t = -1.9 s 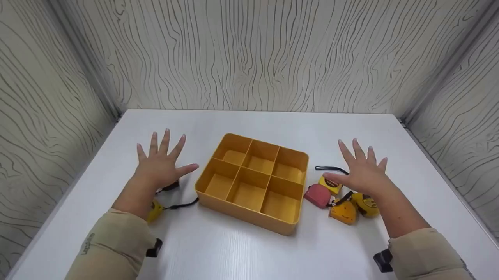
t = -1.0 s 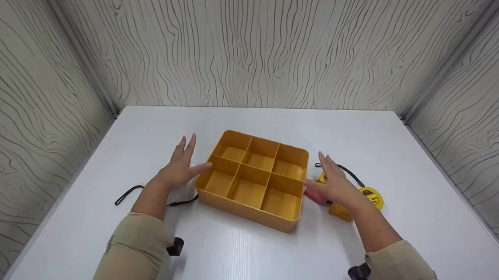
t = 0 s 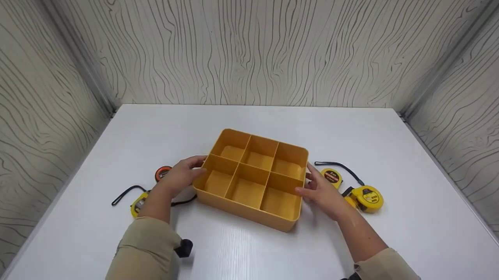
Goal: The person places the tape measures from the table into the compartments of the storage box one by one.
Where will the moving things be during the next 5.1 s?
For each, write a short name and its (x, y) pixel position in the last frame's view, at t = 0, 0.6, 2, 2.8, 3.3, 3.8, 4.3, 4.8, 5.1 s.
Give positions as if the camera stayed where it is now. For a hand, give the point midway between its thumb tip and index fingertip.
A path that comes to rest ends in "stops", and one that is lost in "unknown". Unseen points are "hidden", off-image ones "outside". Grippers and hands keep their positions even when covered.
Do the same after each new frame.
right hand: (305, 181) (305, 178) (304, 172) (326, 167) (352, 170) (370, 185) (369, 198) stops

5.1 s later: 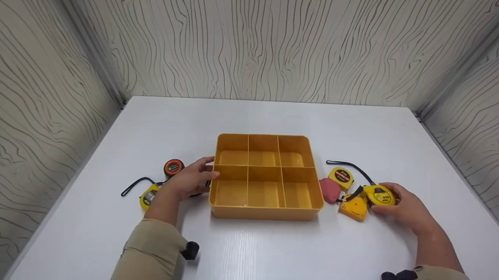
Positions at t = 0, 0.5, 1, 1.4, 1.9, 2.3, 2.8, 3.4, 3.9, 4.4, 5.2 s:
large yellow tape measure with black strap: (380, 196) (382, 191) (379, 184) (376, 168) (360, 150) (333, 145) (316, 151) (315, 153) (313, 151) (307, 151) (292, 160)
right hand: (379, 201) (382, 196) (381, 188) (379, 172) (362, 154) (337, 150) (318, 156) (321, 159) (317, 157) stops

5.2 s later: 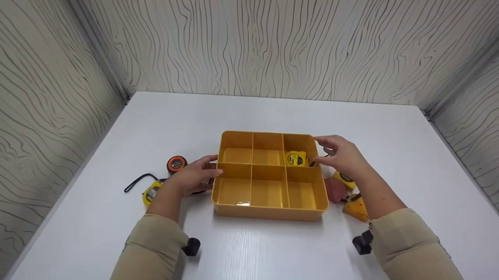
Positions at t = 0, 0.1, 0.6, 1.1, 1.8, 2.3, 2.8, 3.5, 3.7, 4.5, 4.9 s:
plain orange-yellow tape measure: (356, 209) (356, 209) (356, 209) (356, 209) (356, 209) (356, 209) (358, 208) (356, 204) (357, 205) (364, 193) (369, 181)
right hand: (319, 155) (319, 155) (327, 151) (350, 153) (369, 182) (369, 207) (363, 213) (361, 211) (362, 210) (370, 199) (374, 188)

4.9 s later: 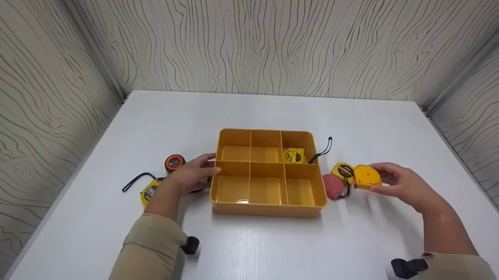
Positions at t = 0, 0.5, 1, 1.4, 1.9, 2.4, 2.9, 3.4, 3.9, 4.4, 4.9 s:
plain orange-yellow tape measure: (367, 177) (353, 171) (332, 173) (324, 177) (321, 178) (303, 197) stops
right hand: (372, 184) (358, 179) (338, 180) (330, 185) (328, 185) (327, 184) (330, 180) (344, 174) (356, 174) (354, 179) (353, 180)

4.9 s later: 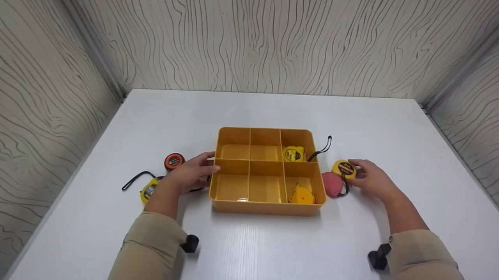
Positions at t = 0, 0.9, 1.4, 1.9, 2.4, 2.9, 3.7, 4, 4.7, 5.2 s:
small yellow tape measure with black and red label: (345, 170) (345, 167) (346, 168) (349, 163) (352, 153) (342, 141) (315, 136) (305, 135) (286, 138) (279, 138)
right hand: (352, 177) (354, 175) (353, 175) (356, 171) (359, 160) (349, 150) (322, 145) (312, 144) (294, 146) (287, 147)

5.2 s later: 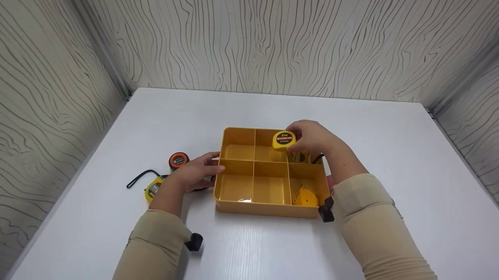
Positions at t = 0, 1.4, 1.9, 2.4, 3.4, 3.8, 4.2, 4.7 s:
small yellow tape measure with black and red label: (284, 140) (267, 158) stops
right hand: (292, 149) (290, 150) (288, 150) (298, 148) (339, 162) (344, 175) (344, 186) (340, 194)

